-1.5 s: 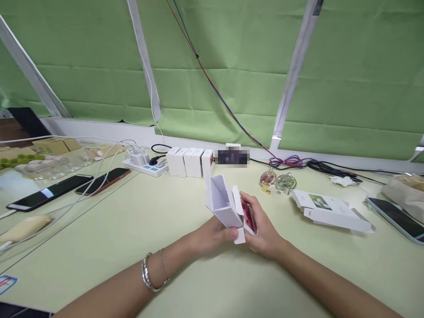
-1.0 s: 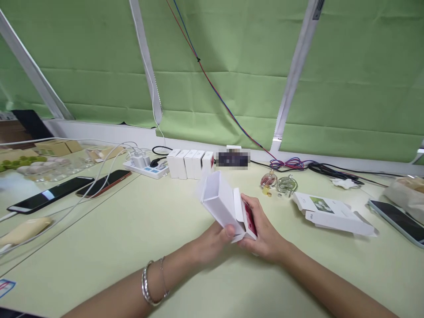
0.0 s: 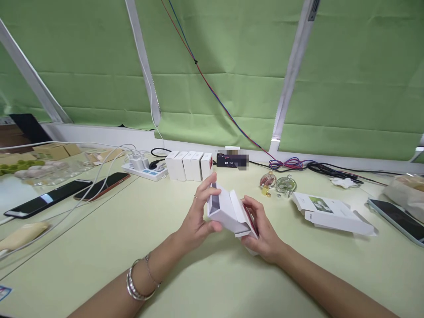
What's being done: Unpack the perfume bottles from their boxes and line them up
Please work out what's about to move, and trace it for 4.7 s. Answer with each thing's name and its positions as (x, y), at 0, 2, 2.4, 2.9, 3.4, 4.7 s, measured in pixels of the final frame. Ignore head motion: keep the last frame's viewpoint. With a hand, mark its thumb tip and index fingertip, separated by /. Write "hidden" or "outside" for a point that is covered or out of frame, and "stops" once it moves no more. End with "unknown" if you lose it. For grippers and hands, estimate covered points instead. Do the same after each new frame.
white perfume box with red picture: (244, 218) (222, 198) (222, 197) (212, 191) (190, 180) (190, 184)
pink glass perfume bottle: (268, 182) (268, 182) (268, 182) (268, 182) (268, 182) (232, 213)
left hand: (220, 228)/(220, 192) (215, 202)/(208, 179) (217, 202)/(205, 177) (220, 205)/(206, 183) (204, 191)/(167, 174) (225, 217)/(232, 207)

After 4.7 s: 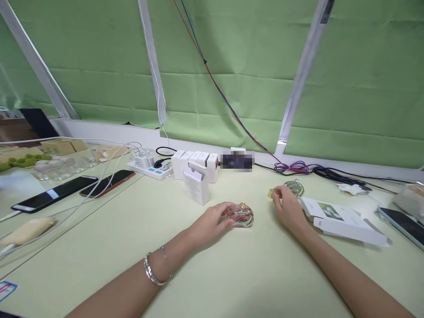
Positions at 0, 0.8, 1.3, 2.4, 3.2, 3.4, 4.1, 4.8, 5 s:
white perfume box with red picture: (196, 185) (196, 185) (196, 185) (196, 185) (196, 185) (196, 185) (196, 185) (198, 184) (206, 187)
pink glass perfume bottle: (240, 216) (242, 216) (244, 219) (245, 219) (246, 220) (246, 220) (246, 219) (243, 217) (250, 203)
small gold spray nozzle: hidden (258, 196) (246, 206) (247, 208) (247, 207) (247, 207) (247, 206) (247, 205) (262, 191)
left hand: (234, 219)/(241, 209) (235, 220)/(243, 212) (238, 223)/(245, 213) (237, 223)/(244, 212) (239, 223)/(245, 212) (238, 223)/(245, 212) (238, 223)/(245, 212) (203, 186)/(189, 168) (208, 190)/(195, 172)
right hand: (272, 195)/(270, 193) (259, 199)/(257, 198) (251, 206)/(246, 206) (258, 208)/(247, 208) (260, 209)/(248, 208) (260, 209)/(248, 209) (262, 209)/(249, 211) (243, 225)/(241, 216) (248, 208)/(249, 201)

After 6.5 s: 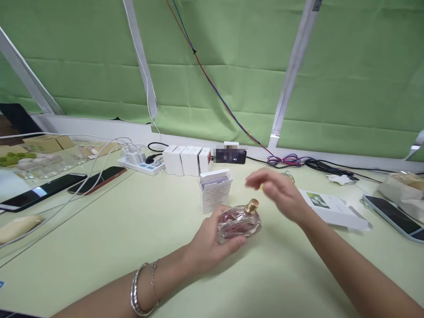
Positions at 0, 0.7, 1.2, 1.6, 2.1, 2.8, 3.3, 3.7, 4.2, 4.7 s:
white perfume box with red picture: (215, 193) (215, 193) (215, 193) (222, 199) (234, 218) stops
pink glass perfume bottle: (238, 223) (235, 214) (234, 212) (270, 169) (239, 194) (231, 200) hidden hidden hidden hidden
gold perfume cap: hidden (245, 193) (243, 198) (305, 158) (252, 182) (237, 197) hidden hidden hidden hidden
left hand: (245, 239)/(241, 214) (243, 227)/(238, 208) (239, 228)/(229, 199) (215, 199)/(217, 196) (226, 212)/(229, 210) (225, 211)/(224, 211) (219, 203)/(222, 204) (220, 203)/(222, 198) (222, 207)/(224, 202) (218, 203)/(213, 197)
right hand: (257, 189)/(248, 183) (251, 187)/(252, 185) (235, 217)/(242, 185) (276, 170)/(315, 157) (242, 197)/(254, 177) (245, 202)/(234, 195) (248, 194)/(241, 191) (249, 185)/(242, 185) (244, 198)/(232, 191) (242, 205)/(230, 201)

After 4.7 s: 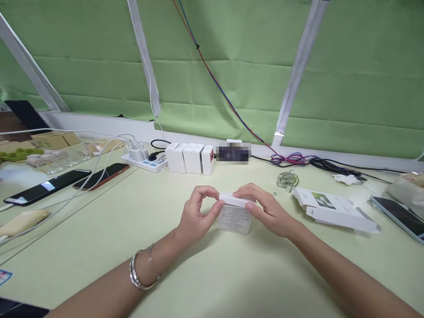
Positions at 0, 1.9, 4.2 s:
white perfume box with red picture: (235, 216) (237, 216) (214, 160)
left hand: (220, 201)/(215, 195) (221, 206)/(224, 202) (211, 208)/(219, 203)
right hand: (245, 203)/(233, 199) (350, 157)/(351, 159) (340, 216)/(326, 211)

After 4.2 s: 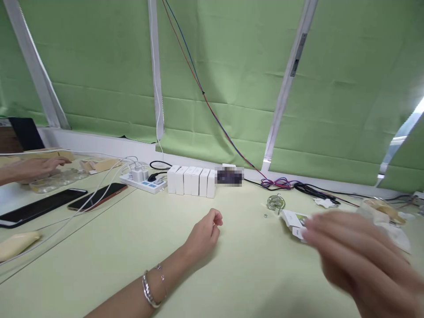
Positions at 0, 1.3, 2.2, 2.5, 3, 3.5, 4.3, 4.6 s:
white perfume box with green picture: (297, 220) (225, 235) (240, 220) (238, 222) (238, 225) stops
left hand: (214, 228)/(221, 224) (219, 219)/(219, 206) (227, 237)/(237, 219) (229, 239)/(236, 220) stops
right hand: (311, 228)/(300, 224) (250, 241)/(246, 243) (250, 236)/(250, 213) (254, 239)/(251, 215) (254, 240)/(252, 216) (254, 239)/(250, 217) (255, 237)/(250, 226) (255, 235)/(249, 220)

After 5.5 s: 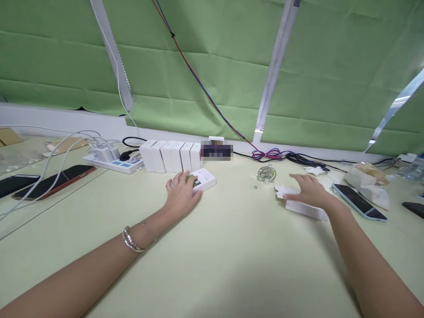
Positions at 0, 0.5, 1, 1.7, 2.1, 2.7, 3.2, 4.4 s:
white perfume box with green picture: (201, 180) (192, 184) stops
white cardboard box liner: (305, 205) (241, 230) (232, 210) (231, 210) (233, 208) stops
left hand: (200, 189)/(198, 179) (212, 204)/(219, 199) (220, 237)/(226, 206) (214, 222)/(224, 193) (209, 204)/(227, 194) (204, 205)/(221, 188) (214, 209)/(222, 201) (213, 216)/(219, 211)
right hand: (285, 194)/(288, 178) (252, 259)/(236, 215) (236, 224)/(238, 192) (241, 209)/(242, 186) (248, 208)/(241, 199) (236, 226)/(239, 197) (239, 221)/(235, 197) (247, 225)/(241, 200)

